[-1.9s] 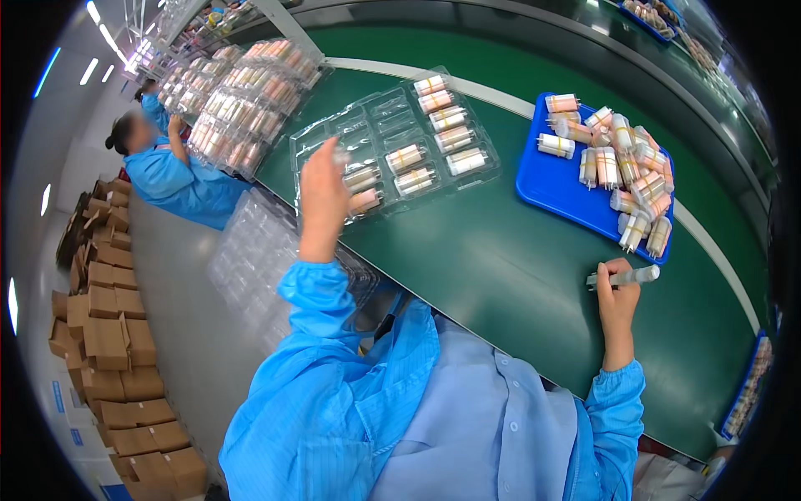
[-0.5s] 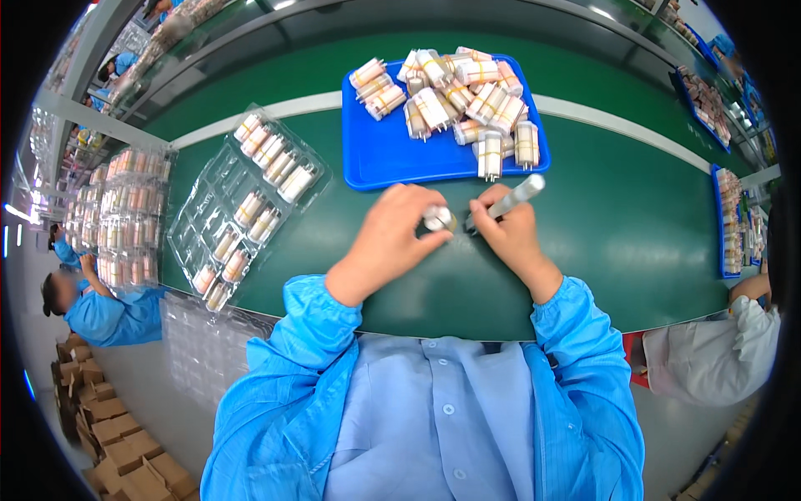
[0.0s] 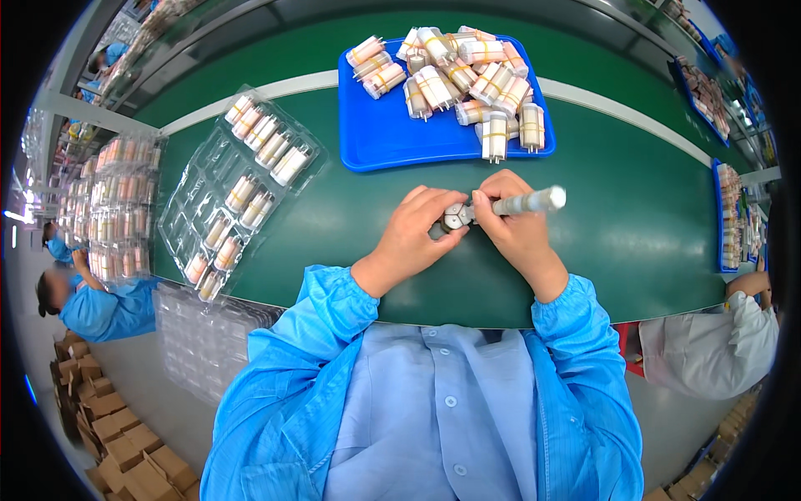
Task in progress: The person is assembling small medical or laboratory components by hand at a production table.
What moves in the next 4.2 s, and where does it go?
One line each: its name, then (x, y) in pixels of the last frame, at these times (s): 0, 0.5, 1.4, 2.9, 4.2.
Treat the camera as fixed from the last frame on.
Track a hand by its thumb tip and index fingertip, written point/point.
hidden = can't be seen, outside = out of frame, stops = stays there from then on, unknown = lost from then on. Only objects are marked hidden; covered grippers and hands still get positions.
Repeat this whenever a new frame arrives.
grey pen-shaped tool: (516, 204) (530, 204) (503, 209) (534, 190) (499, 211)
rubber-banded tube bundle: (456, 217) (457, 217) (456, 218) (441, 205) (189, 229)
left hand: (461, 227)/(464, 197) (458, 232)/(456, 180) (459, 233)/(462, 178) (437, 206)/(438, 175) (193, 239)/(182, 219)
right hand: (471, 196)/(483, 201) (480, 193)/(491, 199) (465, 202)/(482, 201) (485, 185)/(494, 191) (459, 217)/(470, 214)

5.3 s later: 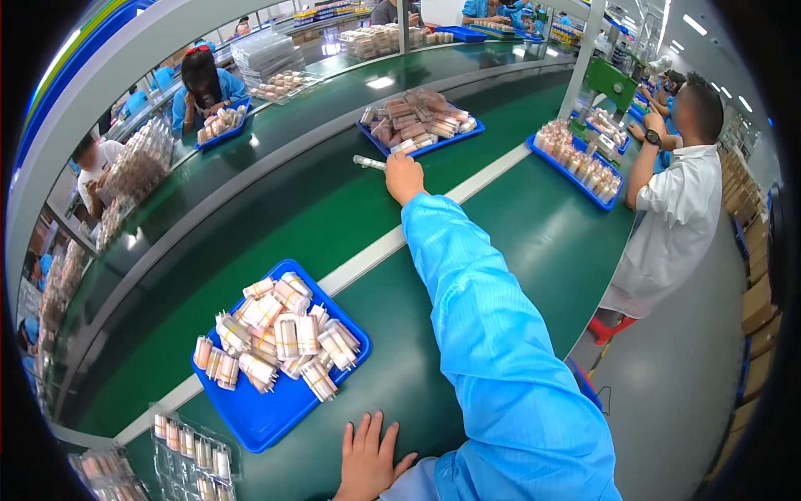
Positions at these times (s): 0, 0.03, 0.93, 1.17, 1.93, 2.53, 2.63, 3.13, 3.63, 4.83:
grey pen-shaped tool: (378, 164) (378, 164) (390, 225) (438, 291) (505, 208) (470, 194) (477, 179) (358, 402) (351, 396) (336, 404)
blue tray heaped with tube bundles: (421, 124) (421, 125) (398, 179) (415, 229) (455, 261) (426, 270) (419, 276) stops
rubber-banded tube bundle: (258, 369) (258, 369) (258, 369) (258, 369) (258, 369) (258, 369) (258, 369) (258, 369) (256, 358) (315, 447)
left hand: (413, 456)/(393, 423) (413, 456)/(392, 422) (409, 450)/(392, 422) (408, 449)/(390, 421) (408, 448)/(391, 421) (410, 448)/(394, 424) (407, 446)/(393, 425) (272, 410)/(270, 408) (260, 364)/(262, 347) (331, 446)/(307, 429)
right hand: (390, 168)/(390, 164) (390, 167)/(390, 164) (407, 234)/(410, 228) (454, 300)/(455, 289) (501, 226)/(500, 224) (467, 210)/(472, 208) (475, 196)/(478, 194) (337, 415)/(345, 410) (335, 404)/(337, 397) (325, 424)/(337, 413)

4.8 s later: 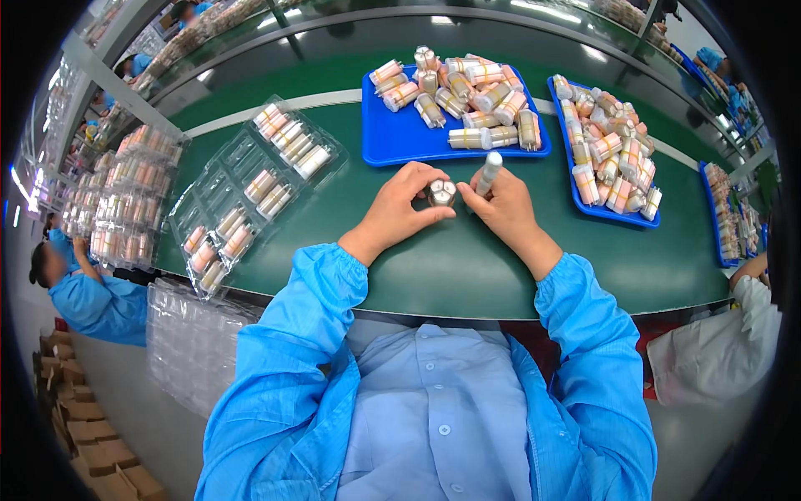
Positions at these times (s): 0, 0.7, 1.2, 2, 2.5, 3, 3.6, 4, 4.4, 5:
grey pen-shaped tool: (487, 177) (526, 170) (518, 181) (503, 188) (502, 192) (519, 179) (521, 179) (511, 179) (520, 179) (486, 175)
rubber-banded tube bundle: (441, 193) (449, 206) (453, 207) (454, 212) (453, 211) (457, 212) (456, 207) (456, 211) (454, 205) (431, 199)
left hand: (447, 211)/(445, 176) (454, 227)/(453, 192) (457, 225)/(458, 193) (459, 228)/(457, 197) (458, 226)/(458, 192) (456, 231)/(460, 175) (459, 227)/(455, 177) (455, 230)/(462, 176) (453, 225)/(447, 180) (425, 194)/(431, 176)
right hand: (461, 187)/(476, 189) (485, 172)/(493, 178) (473, 186)/(482, 190) (468, 191)/(477, 190) (462, 193)/(473, 195) (475, 183)/(482, 187) (477, 183)/(484, 186) (467, 186)/(476, 188) (477, 175)/(483, 180) (463, 189)/(474, 192)

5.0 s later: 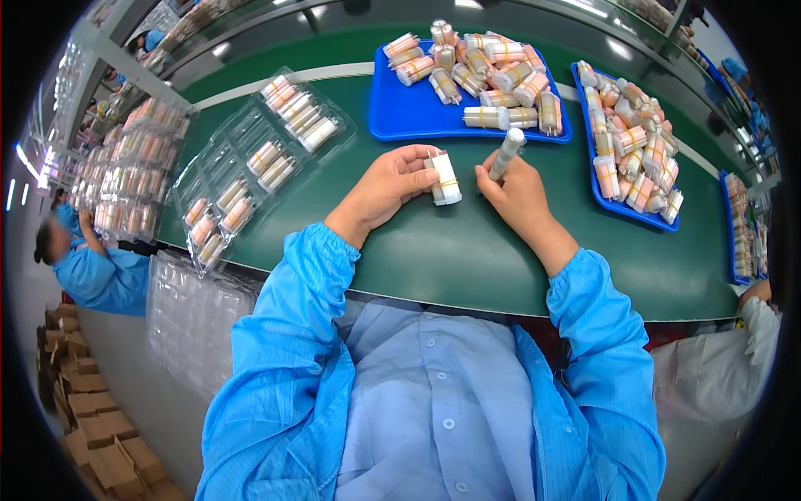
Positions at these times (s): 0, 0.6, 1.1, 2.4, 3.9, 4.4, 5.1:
grey pen-shaped tool: (503, 158) (503, 158) (515, 167) (500, 173) (528, 174) (540, 166) (557, 155)
rubber-banded tube bundle: (443, 179) (429, 186) (286, 142) (225, 179) stops
rubber-banded tube bundle: hidden hidden hidden (420, 99) (469, 197) (473, 197) (472, 190)
left hand: (437, 173)/(444, 155) (407, 178)/(431, 148) (279, 163)/(268, 129) (428, 118)/(419, 86) (472, 212)/(473, 167) (470, 219)/(479, 155) (471, 210)/(473, 151)
right hand: (478, 171)/(490, 175) (478, 170)/(489, 173) (488, 171)/(498, 177) (477, 179)/(489, 179) (485, 173)/(496, 178) (493, 166)/(502, 171) (503, 155)/(510, 161)

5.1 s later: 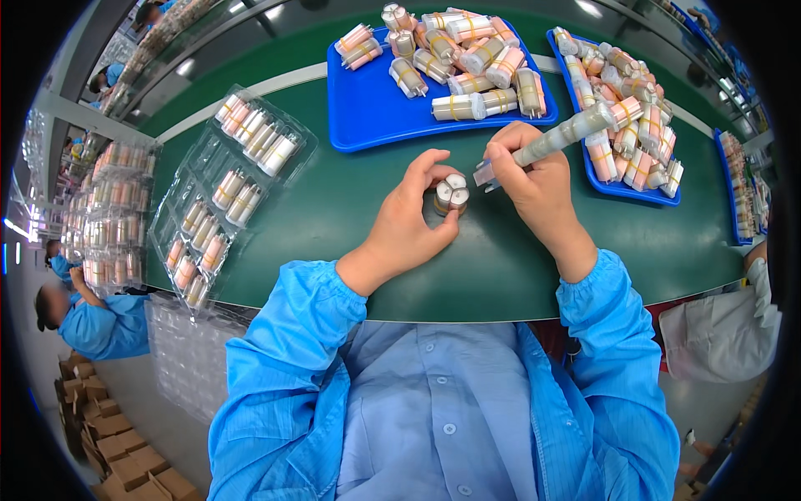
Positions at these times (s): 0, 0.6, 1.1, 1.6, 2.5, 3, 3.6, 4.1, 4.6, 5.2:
grey pen-shaped tool: (544, 145) (515, 156) (548, 138) (493, 196) (480, 187) (482, 185) (483, 174) (537, 165) (512, 159) (529, 160)
rubber-banded tube bundle: (452, 193) (451, 195) (446, 190) (414, 167) (220, 172) stops
rubber-banded tube bundle: (407, 78) (407, 78) (407, 78) (407, 78) (407, 78) (390, 74) (377, 82) (452, 191) (449, 190) (455, 194)
left hand: (454, 215)/(447, 150) (458, 218)/(452, 154) (449, 199)/(437, 157) (398, 159)/(408, 127) (345, 94)/(334, 87) (399, 76)/(380, 68) (390, 85)/(375, 66) (460, 211)/(457, 169) (461, 211)/(455, 169) (456, 215)/(454, 154)
right hand: (482, 153)/(491, 158) (465, 164)/(478, 166) (486, 144)/(492, 152) (455, 192)/(471, 188) (452, 194)/(467, 191) (452, 193)/(465, 189) (458, 184)/(470, 182) (478, 166)/(489, 170) (461, 169)/(474, 173) (475, 163)/(486, 167)

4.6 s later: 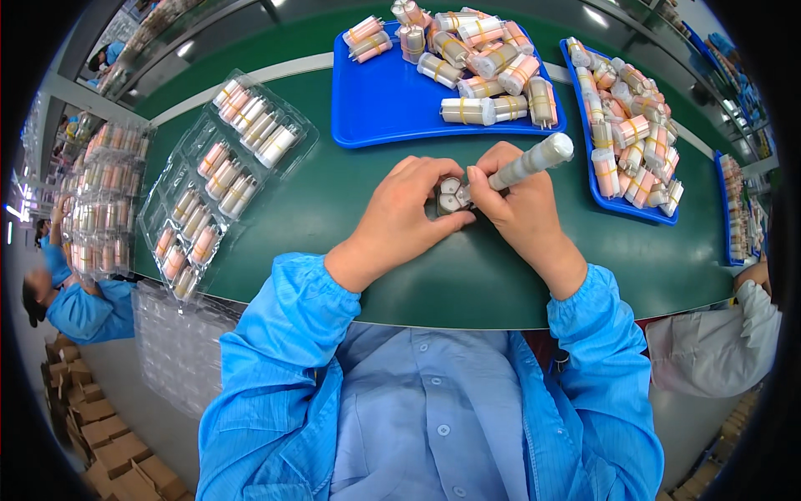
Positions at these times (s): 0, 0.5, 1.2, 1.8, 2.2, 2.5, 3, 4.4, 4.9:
grey pen-shaped tool: (519, 168) (536, 170) (544, 168) (550, 162) (504, 199) (494, 204) (547, 176) (505, 195) (489, 185)
rubber-banded tube bundle: (453, 194) (459, 199) (461, 198) (457, 187) (434, 168) (432, 175) (448, 186) (209, 136) (198, 147)
left hand: (463, 216)/(461, 173) (457, 219)/(460, 158) (459, 220)/(463, 159) (457, 203)/(450, 160) (417, 155)/(433, 129) (426, 165)/(438, 133) (452, 197)/(456, 153) (219, 140)/(212, 128) (417, 19)/outside
right hand: (467, 174)/(480, 178) (482, 169)/(493, 173) (488, 165)/(497, 171) (490, 160)/(498, 167) (459, 197)/(481, 192) (457, 199)/(477, 192) (490, 172)/(501, 181) (466, 191)/(479, 193) (458, 185)/(474, 189)

